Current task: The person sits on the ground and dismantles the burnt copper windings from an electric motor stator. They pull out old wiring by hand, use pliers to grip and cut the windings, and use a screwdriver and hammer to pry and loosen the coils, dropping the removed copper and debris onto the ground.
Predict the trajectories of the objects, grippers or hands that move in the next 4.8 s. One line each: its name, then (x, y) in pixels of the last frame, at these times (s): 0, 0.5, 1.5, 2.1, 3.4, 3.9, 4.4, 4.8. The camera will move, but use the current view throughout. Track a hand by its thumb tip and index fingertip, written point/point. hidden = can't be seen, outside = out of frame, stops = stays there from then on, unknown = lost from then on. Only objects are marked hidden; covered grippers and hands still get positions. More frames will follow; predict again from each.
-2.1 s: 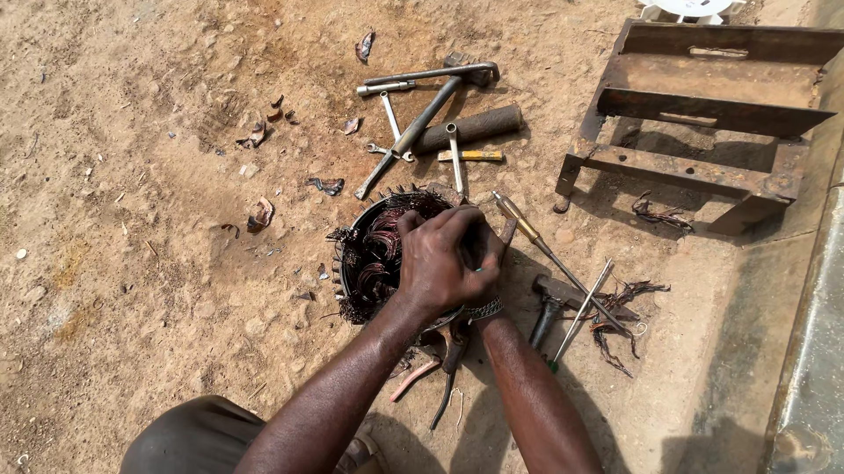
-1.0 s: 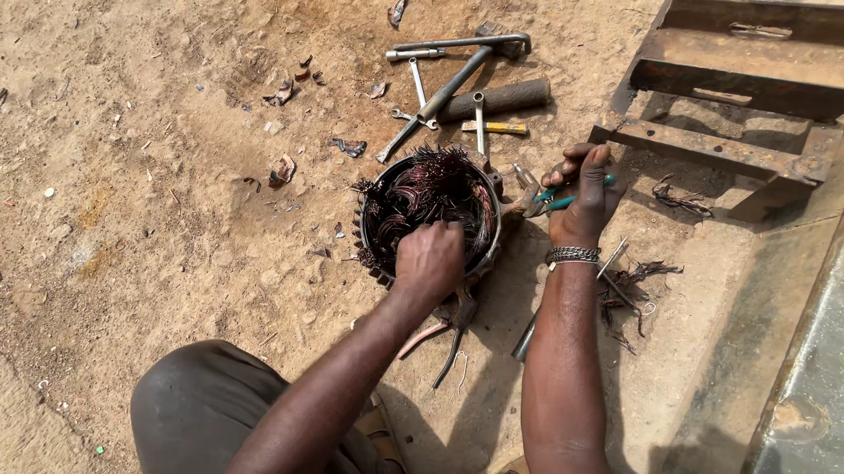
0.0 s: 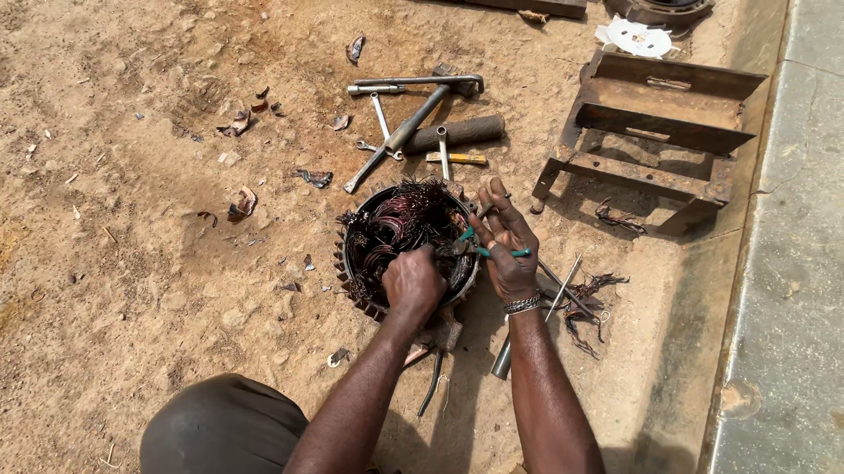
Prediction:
teal-handled cutting pliers: (477, 245) (464, 243) (452, 233) (537, 247) (443, 232) (498, 227) (526, 242) (577, 242)
left hand: (428, 271)/(428, 265) (425, 273)/(424, 268) (431, 265)/(426, 258) (433, 265)/(431, 257) (434, 265)/(425, 266) (446, 276)/(430, 269) (368, 362)/(407, 324) (386, 361)/(409, 331)
right hand: (485, 236)/(494, 196) (475, 244)/(474, 201) (479, 185)/(450, 187) (564, 186)/(560, 200) (460, 202)/(465, 181) (573, 180)/(534, 189) (511, 231)/(522, 232) (521, 256)/(529, 240)

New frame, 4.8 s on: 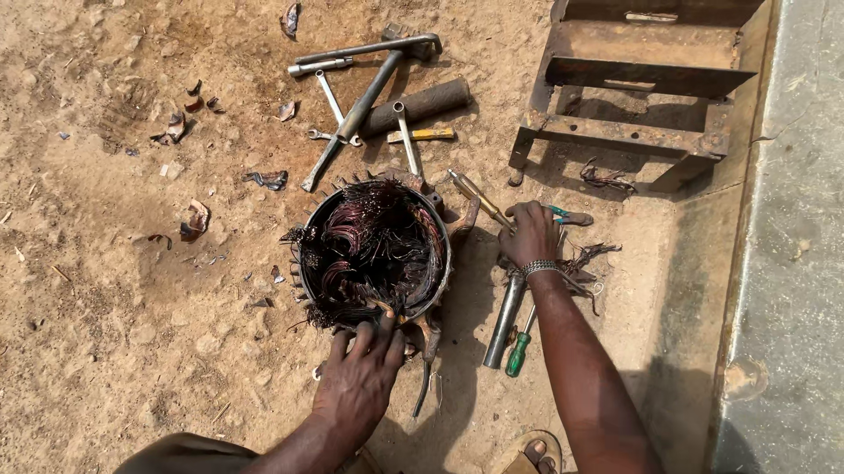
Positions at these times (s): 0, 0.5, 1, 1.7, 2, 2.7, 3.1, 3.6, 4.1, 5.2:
teal-handled cutting pliers: (564, 216) (548, 210) stops
green-handled screwdriver: (527, 327) (532, 309) (481, 307) (463, 326) (445, 354) (487, 356) (465, 373) (514, 368) (486, 372) (457, 334)
left hand: (373, 369)/(394, 333) (434, 275)/(437, 270) (446, 266)/(449, 253) (433, 281)/(437, 262) (430, 279)/(435, 260) (433, 275)/(435, 252) (437, 261)/(434, 245) (434, 261)/(430, 242) (424, 237)/(421, 227) (420, 250)/(420, 240)
right hand: (508, 230)/(515, 212) (541, 306)/(554, 304) (592, 288)/(568, 268) (548, 278)/(523, 277) (545, 307)/(518, 294) (573, 341)/(538, 301) (563, 319)/(545, 296) (596, 338)/(556, 302) (557, 293)/(536, 281) (538, 276)/(534, 279)

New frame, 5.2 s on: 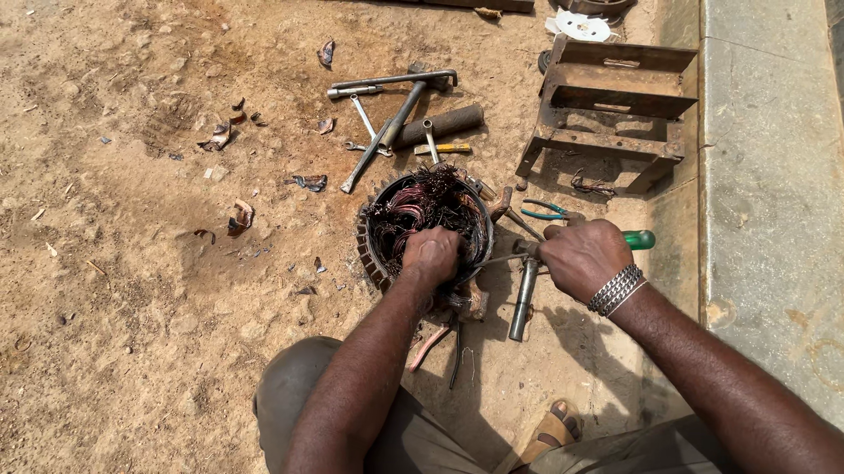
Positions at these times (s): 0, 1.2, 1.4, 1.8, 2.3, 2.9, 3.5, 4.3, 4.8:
green-handled screwdriver: (547, 252) (506, 281) (504, 286) (497, 308) (418, 257) (540, 271) (526, 279) (499, 292) (435, 279)
left hand: (446, 251)/(444, 243) (449, 252)/(446, 245) (449, 252)/(458, 233) (462, 248)/(463, 216) (379, 178)/(378, 166) (467, 235)/(469, 221) (449, 232)/(443, 237) (452, 239)/(444, 231) (434, 189)/(434, 179)
right hand: (562, 253)/(557, 257) (504, 292)/(495, 257) (500, 283)/(494, 253) (491, 292)/(485, 279) (399, 236)/(407, 237) (561, 286)/(549, 251) (547, 307)/(518, 267) (490, 294)/(486, 255) (417, 258)/(448, 229)

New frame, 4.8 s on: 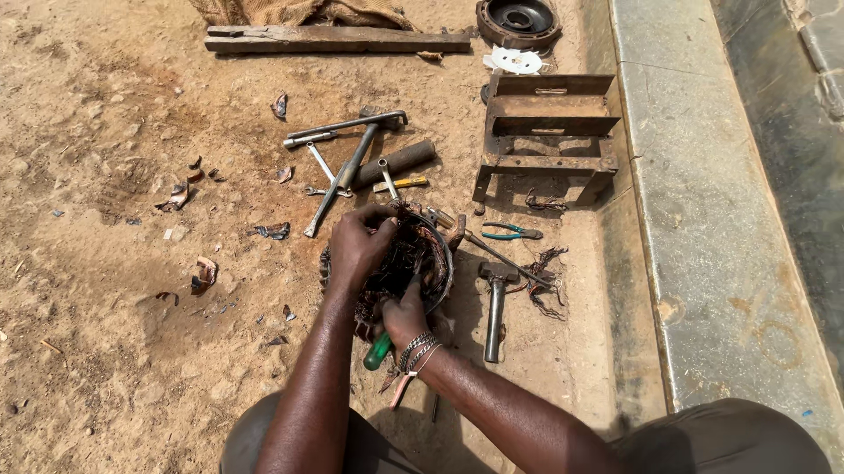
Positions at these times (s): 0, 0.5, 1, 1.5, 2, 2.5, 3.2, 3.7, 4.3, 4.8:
teal-handled cutting pliers: (513, 232) (513, 232) (513, 232) (513, 239) (499, 242) (514, 193) (498, 196) (533, 188) (467, 263) (454, 268)
green-handled screwdriver: (401, 313) (549, 286) (533, 311) (531, 331) stops
left hand: (392, 226)/(391, 216) (419, 281)/(417, 269) (405, 286)/(404, 268) (371, 278)/(368, 269) (429, 271)/(413, 270) (421, 255)/(413, 249) (487, 223)/(484, 212) (440, 234)/(433, 231) (415, 278)/(410, 285) (419, 269)/(416, 277)
right hand: (382, 294)/(411, 262) (538, 302)/(529, 259) (506, 315)/(502, 285) (503, 256)/(488, 229) (498, 235)/(497, 227) (509, 173)/(509, 168) (500, 231)/(499, 216) (518, 244)/(529, 236) (494, 277)/(481, 261) (472, 282)/(464, 255)

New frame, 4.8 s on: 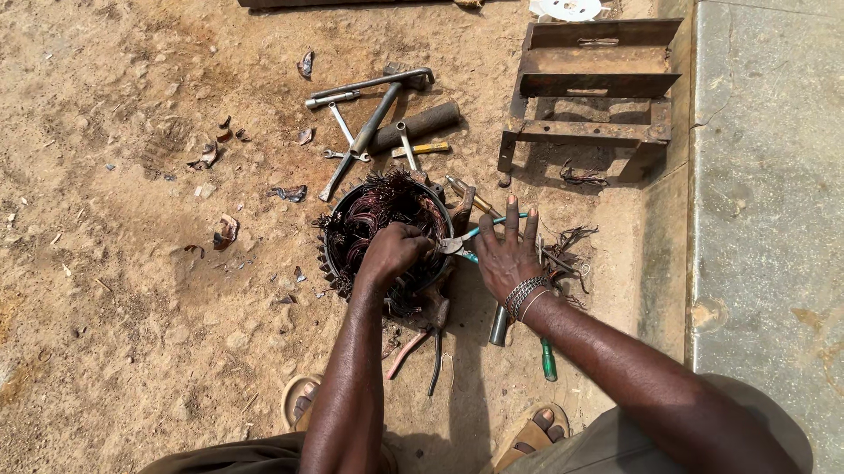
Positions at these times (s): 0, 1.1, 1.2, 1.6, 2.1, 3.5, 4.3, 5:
teal-handled cutting pliers: (466, 244) (450, 212) (448, 211) (548, 142) (449, 211) (434, 203) (434, 203) (445, 211)
left hand: (429, 241)/(427, 249) (415, 214)/(412, 224) (408, 214)/(405, 225) (450, 222)/(446, 235) (417, 178)/(447, 188) (429, 179)/(416, 157) (432, 175)/(417, 161) (430, 168)/(426, 153)
right hand: (486, 259)/(480, 229) (470, 217)/(458, 191) (467, 220)/(460, 200) (533, 157)/(541, 168) (507, 201)/(469, 196) (470, 224)/(468, 220) (478, 220)/(475, 215) (469, 197)/(465, 196)

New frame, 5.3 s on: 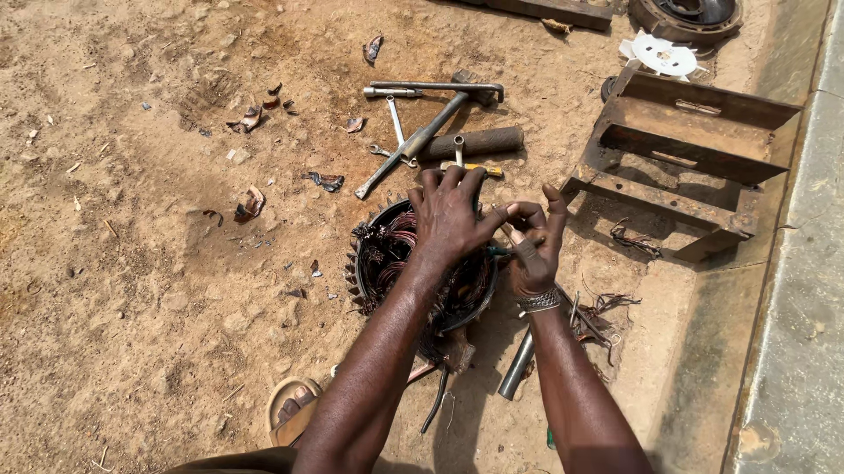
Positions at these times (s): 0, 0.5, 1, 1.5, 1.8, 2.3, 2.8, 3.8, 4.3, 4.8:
teal-handled cutting pliers: (491, 245) (494, 223) (480, 218) (495, 219) (493, 218) (494, 235) (486, 210) (511, 235) (482, 233) (476, 234)
left hand: (512, 215)/(482, 176) (519, 245)/(488, 180) (507, 251)/(487, 196) (517, 263)/(490, 188) (511, 238)/(498, 202) (515, 318)/(483, 193) (518, 248)/(482, 178) (427, 256)/(422, 253) (420, 288)/(419, 285) (439, 266)/(419, 256)
right hand: (507, 234)/(533, 183) (486, 217)/(478, 191) (474, 226)/(468, 199) (509, 235)/(487, 200) (484, 213)/(474, 192) (485, 250)/(487, 213) (494, 199)/(471, 200) (525, 196)/(541, 213) (496, 218)/(489, 196) (488, 230)/(491, 201)

